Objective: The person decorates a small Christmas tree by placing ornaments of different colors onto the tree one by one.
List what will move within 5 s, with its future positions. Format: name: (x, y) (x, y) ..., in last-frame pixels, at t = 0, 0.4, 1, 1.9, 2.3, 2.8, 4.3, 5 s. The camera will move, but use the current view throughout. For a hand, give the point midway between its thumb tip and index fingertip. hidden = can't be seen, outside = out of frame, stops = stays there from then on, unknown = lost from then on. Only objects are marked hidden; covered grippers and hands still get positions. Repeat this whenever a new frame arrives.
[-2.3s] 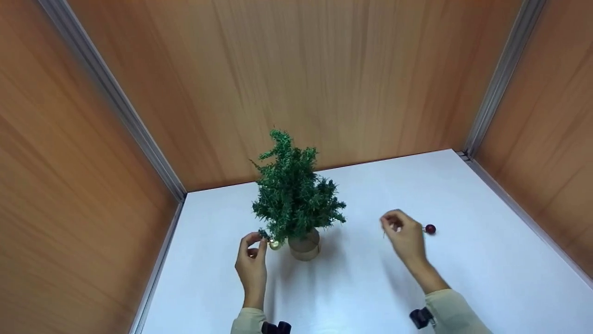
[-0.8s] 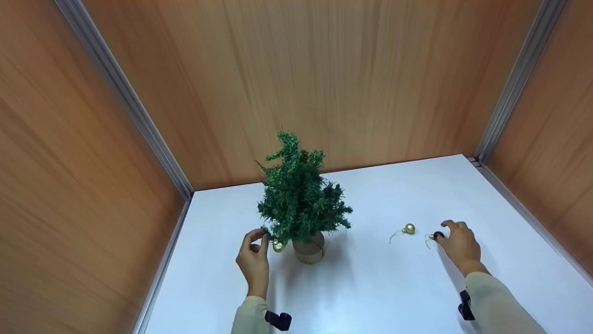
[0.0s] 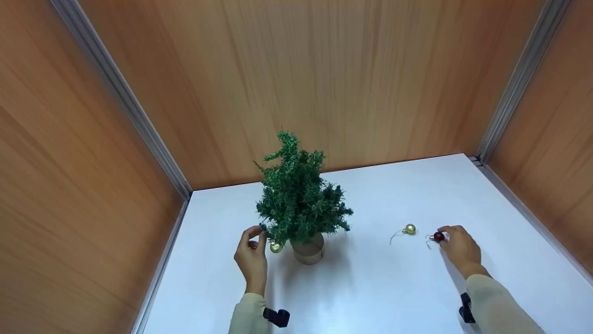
red ball ornament: (438, 237) (436, 230) (437, 230) (440, 229) (440, 229) (441, 230) (443, 223) (446, 218)
left hand: (258, 230) (259, 231) (258, 233) (258, 236) (258, 239) (258, 240) (263, 243) (264, 244)
right hand: (435, 238) (430, 230) (430, 232) (431, 231) (432, 231) (433, 231) (436, 224) (439, 219)

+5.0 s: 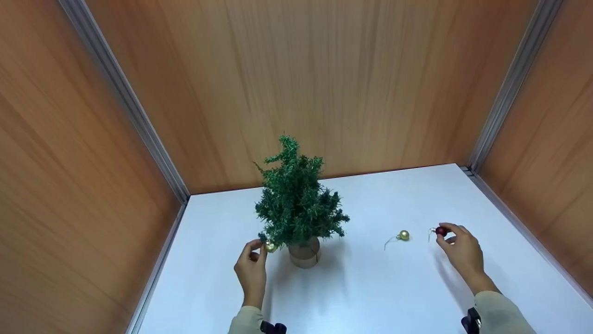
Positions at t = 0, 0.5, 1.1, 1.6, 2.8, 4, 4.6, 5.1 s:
red ball ornament: (441, 231) (438, 231) (438, 230) (439, 228) (440, 226) (429, 227) (421, 231) (416, 231)
right hand: (434, 231) (432, 231) (433, 230) (433, 227) (434, 225) (422, 226) (413, 229) (409, 231)

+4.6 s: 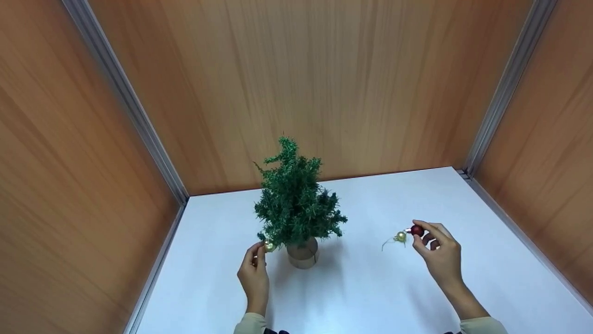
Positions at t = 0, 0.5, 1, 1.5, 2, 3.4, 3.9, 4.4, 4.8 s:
red ball ornament: (417, 231) (413, 231) (411, 233) (409, 233) (407, 234) (390, 233) (383, 232) (379, 231) (374, 230)
left hand: (258, 245) (258, 245) (258, 246) (258, 245) (258, 246) (257, 250) (262, 254) stops
right hand: (410, 229) (406, 231) (403, 231) (402, 233) (400, 233) (383, 233) (377, 232) (372, 230) (367, 229)

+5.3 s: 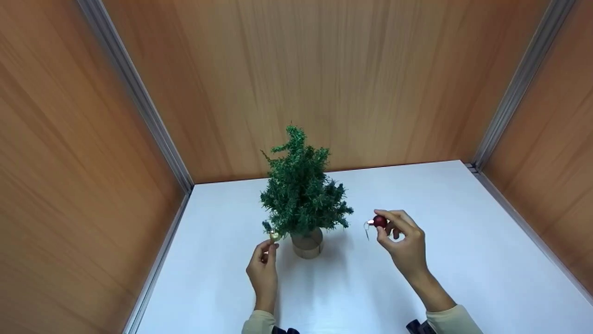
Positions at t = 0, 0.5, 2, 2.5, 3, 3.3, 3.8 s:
red ball ornament: (380, 222) (381, 221) (369, 222) (368, 223) stops
left hand: (271, 243) (271, 242) (290, 250) (325, 243) (343, 237) stops
right hand: (373, 221) (374, 220) (362, 220) (361, 221) stops

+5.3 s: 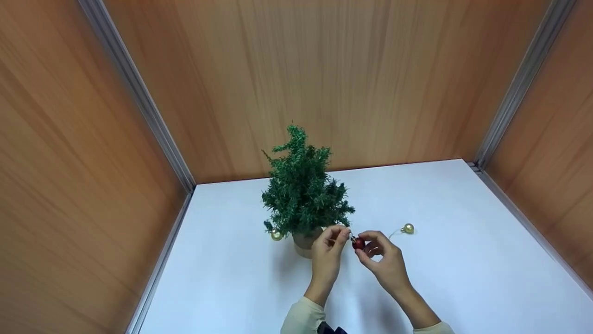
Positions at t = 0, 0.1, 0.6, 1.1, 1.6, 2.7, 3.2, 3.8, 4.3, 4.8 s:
red ball ornament: (359, 244) (358, 244) (351, 249) (351, 249) (352, 252) (339, 248) (326, 239) (320, 224) (324, 213) (323, 210)
left hand: (345, 231) (345, 231) (344, 234) (345, 234) (347, 236) (333, 235) (320, 226) (312, 212) (316, 199) (314, 196)
right hand: (354, 245) (352, 245) (348, 239) (347, 237) (349, 237) (336, 234) (325, 226) (319, 211) (322, 197) (321, 193)

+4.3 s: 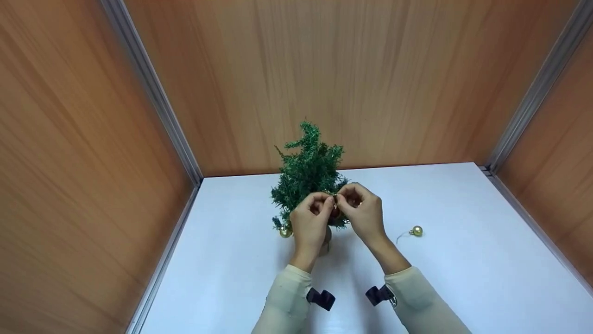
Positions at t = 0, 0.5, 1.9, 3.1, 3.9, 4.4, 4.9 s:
left hand: (327, 198) (325, 195) (322, 202) (311, 214) stops
right hand: (334, 196) (333, 192) (335, 199) (365, 225) (387, 235) (399, 230) (413, 227)

